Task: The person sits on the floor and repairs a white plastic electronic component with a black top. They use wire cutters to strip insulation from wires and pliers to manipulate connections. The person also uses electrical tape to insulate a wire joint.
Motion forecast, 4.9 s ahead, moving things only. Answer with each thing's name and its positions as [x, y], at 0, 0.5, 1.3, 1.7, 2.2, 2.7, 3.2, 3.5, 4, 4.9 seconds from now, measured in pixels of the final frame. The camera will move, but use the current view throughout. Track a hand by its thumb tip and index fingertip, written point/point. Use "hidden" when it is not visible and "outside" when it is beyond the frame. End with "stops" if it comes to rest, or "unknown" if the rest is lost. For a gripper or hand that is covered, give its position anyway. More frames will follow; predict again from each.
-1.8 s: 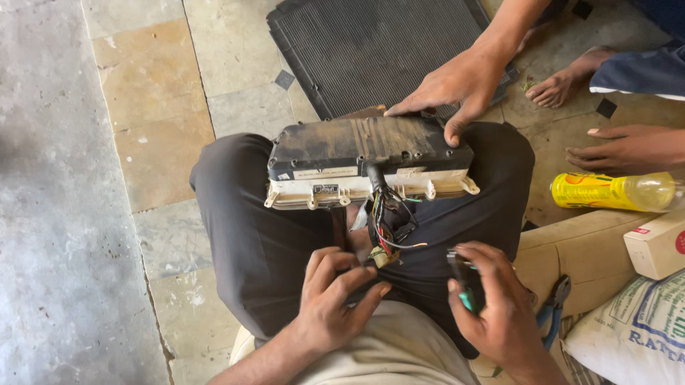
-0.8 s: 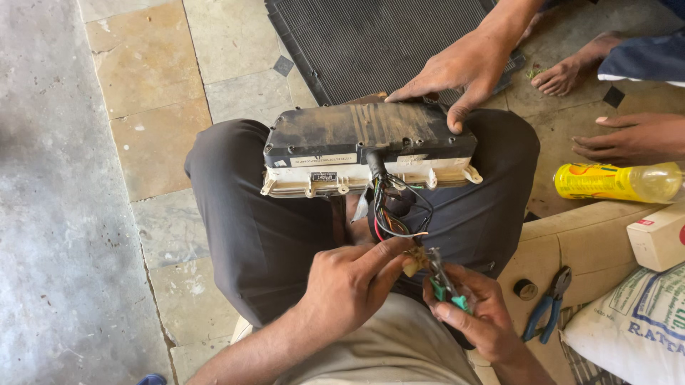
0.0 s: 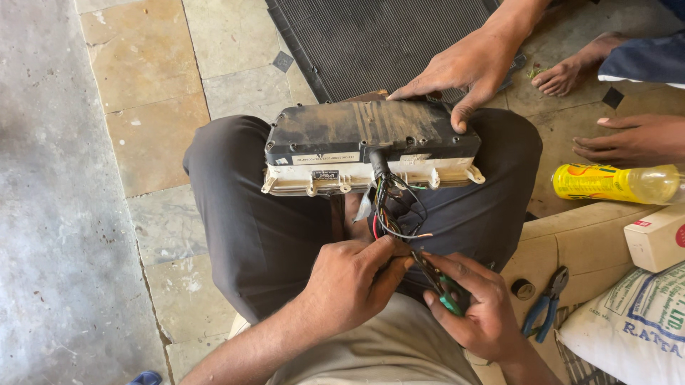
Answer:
green-handled wire cutters: [441, 284] [437, 288] [435, 284] [434, 284] [570, 233] hidden hidden hidden hidden hidden
left hand: [407, 265]/[405, 253] [416, 283]/[399, 262] [412, 276]/[391, 264] [413, 271]/[387, 260] [406, 272]/[397, 261] [399, 267]/[395, 255] [398, 267]/[395, 254] [398, 261]/[392, 251] [401, 254]/[392, 246] [398, 255]/[396, 251]
right hand: [427, 298]/[422, 254] [441, 321]/[420, 275] [429, 315]/[422, 267] [427, 312]/[422, 263] [537, 234]/[578, 224] [552, 217]/[574, 203] [425, 242]/[429, 232] [412, 258]/[409, 250] [414, 259]/[408, 249] [417, 254]/[415, 241]

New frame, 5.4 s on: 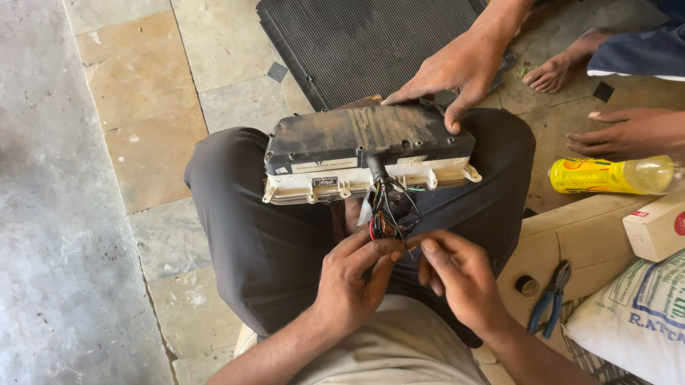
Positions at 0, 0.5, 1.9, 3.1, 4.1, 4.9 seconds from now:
blue-handled pliers: [552, 296] [552, 296] [552, 296] [552, 296] [526, 279] [495, 275]
left hand: [389, 257]/[399, 246] [390, 257]/[400, 246] [391, 256]/[405, 244] [392, 252]/[400, 245] [407, 259]/[407, 246] [407, 256]/[405, 244]
right hand: [420, 256]/[420, 244] [419, 252]/[414, 251] [432, 259]/[438, 244] [507, 238]/[498, 224] [534, 296]/[551, 289] [485, 271]/[486, 251]

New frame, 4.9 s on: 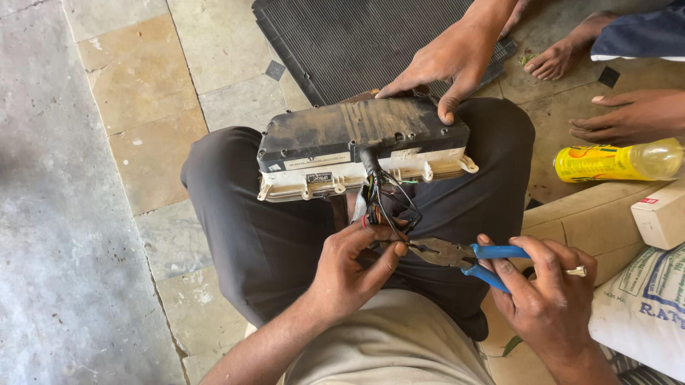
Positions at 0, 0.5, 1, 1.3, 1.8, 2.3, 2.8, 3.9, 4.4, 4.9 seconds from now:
blue-handled pliers: [469, 259] [461, 292] [446, 275] [441, 290] [522, 261] [551, 260] [540, 262] stops
roll of black electrical tape: [531, 280] [531, 280] [531, 280] [531, 280] [531, 280] [531, 280] [536, 281] [269, 176] [268, 150] [258, 139]
multicolored wire harness with connector: [385, 209] [387, 212] [384, 209] [385, 209] [382, 216] [384, 217] [386, 209] [335, 248] stops
left hand: [401, 248]/[398, 237] [404, 252]/[400, 237] [397, 244]/[395, 234] [398, 246]/[396, 234] [400, 264]/[392, 244] [399, 265]/[388, 258] [394, 252]/[392, 242] [357, 187]/[321, 101] [346, 161]/[305, 90] [342, 159]/[321, 128]
right hand: [482, 262]/[482, 242] [489, 339]/[473, 329] [490, 280]/[477, 252] [485, 281]/[484, 262] [563, 254]/[548, 250] [542, 261]/[556, 266] [523, 271]/[550, 266] [353, 169]/[339, 141] [365, 160]/[350, 148] [346, 163]/[340, 146]

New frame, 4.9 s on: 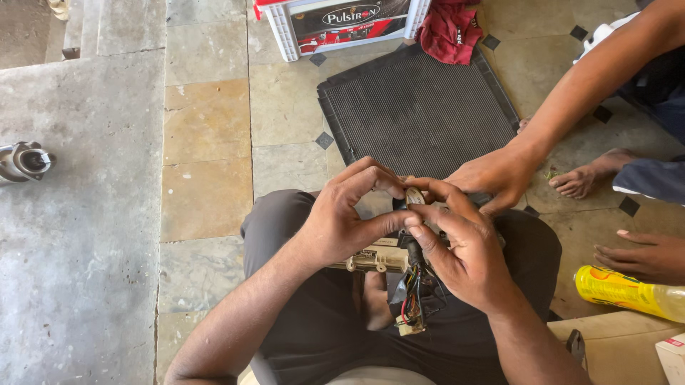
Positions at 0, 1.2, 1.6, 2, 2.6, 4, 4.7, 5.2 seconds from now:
roll of black electrical tape: [411, 200] [416, 205] [420, 206] [417, 212] [418, 210] [435, 199] [455, 195] [450, 181]
strip of black electrical tape: hidden hidden hidden hidden hidden [403, 191] [388, 176] hidden
left hand: [414, 222]/[399, 194] [387, 214]/[379, 195] [405, 224]/[404, 192] [382, 208]/[389, 174] [406, 228]/[415, 189] [381, 186]/[376, 181] [346, 165]/[339, 157] [386, 173]/[394, 139]
right hand: [411, 226]/[406, 211] [415, 231]/[418, 210] [417, 230]/[419, 210] [416, 236]/[419, 216] [415, 234]/[417, 213] [430, 206]/[450, 217] [431, 195]/[431, 171] [436, 182]/[437, 119]

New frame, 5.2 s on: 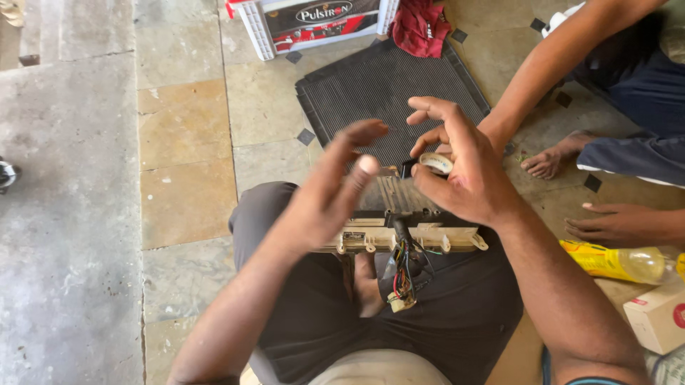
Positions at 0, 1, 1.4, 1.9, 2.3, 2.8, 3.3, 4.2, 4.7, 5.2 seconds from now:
roll of black electrical tape: [432, 167] [555, 258] [589, 283] hidden hidden hidden hidden hidden hidden hidden
multicolored wire harness with connector: [405, 275] [405, 275] [405, 275] [421, 274] [422, 271] [412, 266] stops
strip of black electrical tape: hidden hidden hidden hidden hidden [389, 302] hidden hidden hidden [415, 312]
left hand: [370, 163]/[376, 130] [372, 18]/[368, 16] [282, 179]/[281, 191] [413, 317]/[415, 298] [380, 308]/[398, 287] [363, 309]/[375, 294] [403, 298]/[405, 284] [406, 312]/[406, 284] [406, 313]/[403, 304] [410, 320]/[411, 303]
right hand: [420, 171]/[417, 108] [384, 147]/[391, 158] [570, 270]/[575, 272] [483, 304]/[493, 297] [377, 337]/[407, 322] [446, 317]/[456, 314] [433, 295]/[433, 280] [422, 302]/[432, 283] [421, 317]/[432, 299] [424, 317]/[427, 289]

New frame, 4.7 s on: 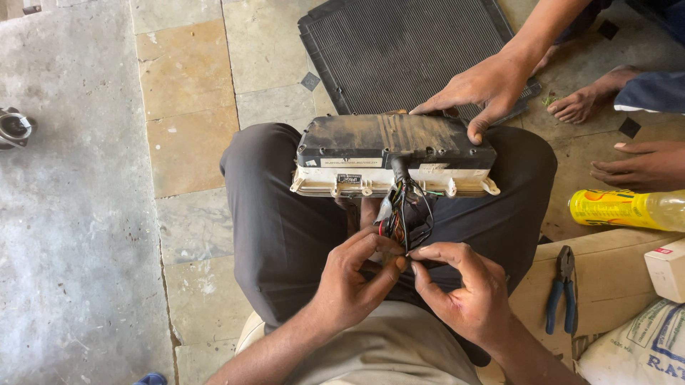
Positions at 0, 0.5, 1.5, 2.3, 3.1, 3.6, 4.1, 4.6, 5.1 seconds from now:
strip of black electrical tape: hidden [408, 262] [393, 244] [409, 249] [406, 247] [404, 246] [395, 242] [406, 246] [408, 248]
left hand: [399, 263]/[396, 254] [402, 270]/[402, 252] [392, 242]/[392, 230] [405, 256]/[403, 241] [392, 274]/[400, 252] [391, 252]/[396, 238] [392, 240]/[394, 232] [399, 246]/[396, 231] [406, 256]/[403, 240]
right hand: [415, 267]/[426, 249] [418, 267]/[423, 240] [411, 251]/[411, 236] [414, 251]/[419, 242] [401, 268]/[409, 261] [414, 255]/[412, 239] [412, 251]/[406, 241] [414, 254]/[422, 230] [412, 252]/[416, 244]

